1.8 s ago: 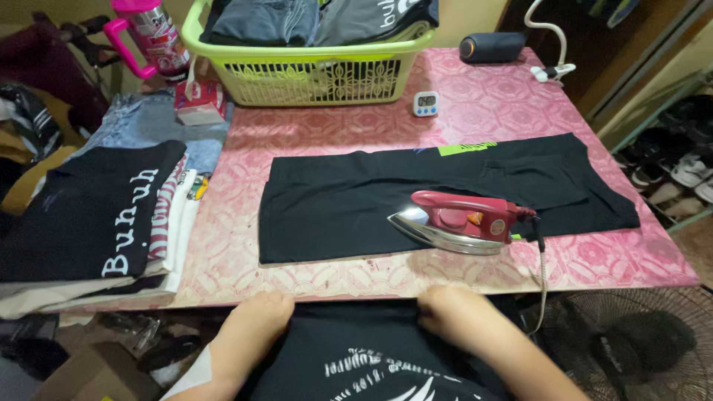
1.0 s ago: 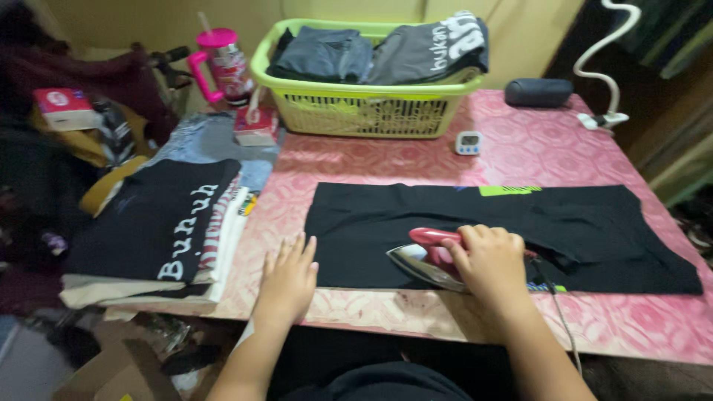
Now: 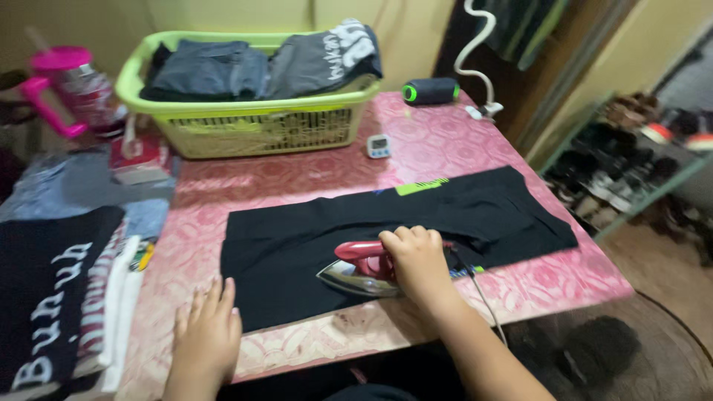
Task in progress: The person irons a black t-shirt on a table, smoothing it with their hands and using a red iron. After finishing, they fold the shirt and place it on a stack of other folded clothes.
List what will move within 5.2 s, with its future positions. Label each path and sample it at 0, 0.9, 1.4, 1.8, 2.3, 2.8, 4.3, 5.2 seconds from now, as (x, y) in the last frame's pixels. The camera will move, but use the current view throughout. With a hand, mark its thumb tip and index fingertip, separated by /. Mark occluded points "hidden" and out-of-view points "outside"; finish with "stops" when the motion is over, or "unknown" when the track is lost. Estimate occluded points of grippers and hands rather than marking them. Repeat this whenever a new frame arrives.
red clothes iron: (377, 267) (401, 264) (306, 296) (364, 275) (362, 276) (327, 291) (418, 264) (403, 268)
left hand: (235, 313)/(227, 279) (232, 317)/(224, 284) (231, 317)/(222, 285) (228, 318)/(222, 283) (232, 317)/(224, 286) (230, 320)/(222, 288) (222, 320)/(219, 285) (218, 318)/(217, 284)
right hand: (390, 250)/(382, 238) (420, 252)/(410, 241) (317, 282)/(300, 267) (384, 259)/(368, 247) (377, 261)/(367, 252) (342, 274)/(336, 271) (446, 248)/(437, 246) (424, 252)/(417, 248)

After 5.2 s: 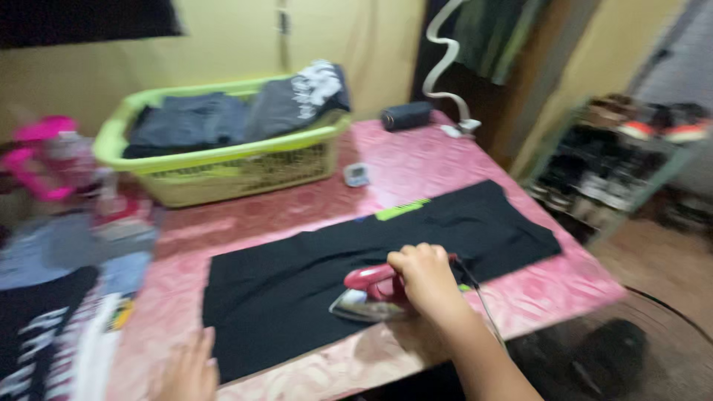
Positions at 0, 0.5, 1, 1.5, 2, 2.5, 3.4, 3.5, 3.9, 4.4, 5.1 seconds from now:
red clothes iron: (387, 291) (318, 320) (355, 306) (356, 300) (317, 327) (368, 299) (432, 281) (428, 282) (304, 329) (361, 308) (370, 303)
left hand: (209, 363)/(207, 327) (217, 364)/(211, 332) (214, 368)/(208, 332) (219, 366)/(213, 331) (210, 367)/(203, 335) (218, 366)/(210, 335) (204, 377)/(213, 336) (206, 374)/(215, 335) (206, 380)/(208, 342) (213, 373)/(204, 343) (212, 377)/(203, 345)
right hand: (402, 272)/(394, 269) (329, 308)/(321, 293) (372, 285)/(366, 283) (370, 284)/(363, 278) (328, 307)/(325, 300) (380, 283)/(373, 275) (447, 263)/(433, 255) (446, 263)/(432, 258) (316, 313)/(305, 295) (375, 290)/(368, 283) (381, 283)/(372, 275)

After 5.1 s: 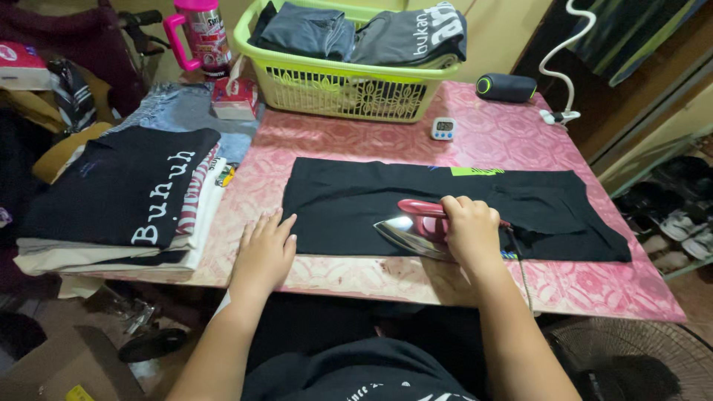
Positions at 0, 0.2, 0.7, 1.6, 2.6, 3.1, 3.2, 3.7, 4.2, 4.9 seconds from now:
red clothes iron: (435, 228) (434, 229) (434, 232) (411, 226) (392, 232) (376, 238) (399, 236) (396, 234) (392, 237) (373, 231)
right hand: (450, 215)/(444, 206) (452, 220)/(446, 206) (446, 222)/(444, 207) (433, 220)/(430, 199) (407, 218)/(405, 214) (390, 226)/(392, 221) (414, 225)/(415, 220) (393, 233)/(409, 203) (410, 231)/(397, 212) (390, 226)/(390, 208)

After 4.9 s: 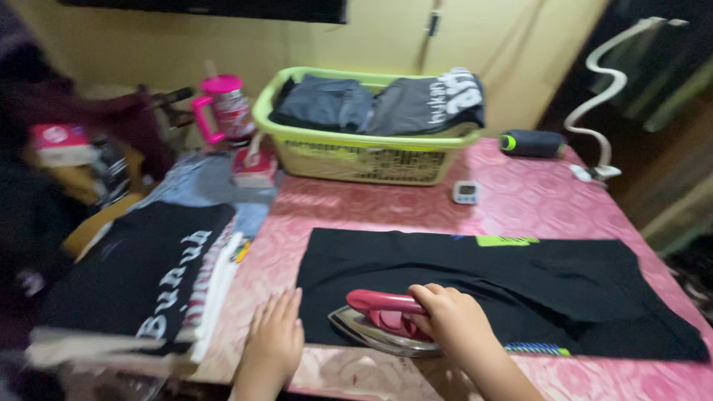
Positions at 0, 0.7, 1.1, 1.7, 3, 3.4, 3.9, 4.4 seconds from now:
red clothes iron: (392, 322) (376, 326) (368, 335) (357, 322) (353, 327) (353, 319) (323, 270) (323, 320)
left hand: (296, 324)/(294, 291) (293, 321)/(291, 293) (270, 338)/(270, 312) (277, 338)/(273, 306) (282, 340)/(277, 307) (279, 343)/(293, 320) stops
right hand: (411, 317)/(411, 294) (396, 322)/(408, 308) (392, 323)/(399, 309) (378, 315)/(382, 296) (378, 344)/(386, 315) (364, 339)/(378, 297) (327, 287)/(329, 231) (317, 347)/(328, 273)

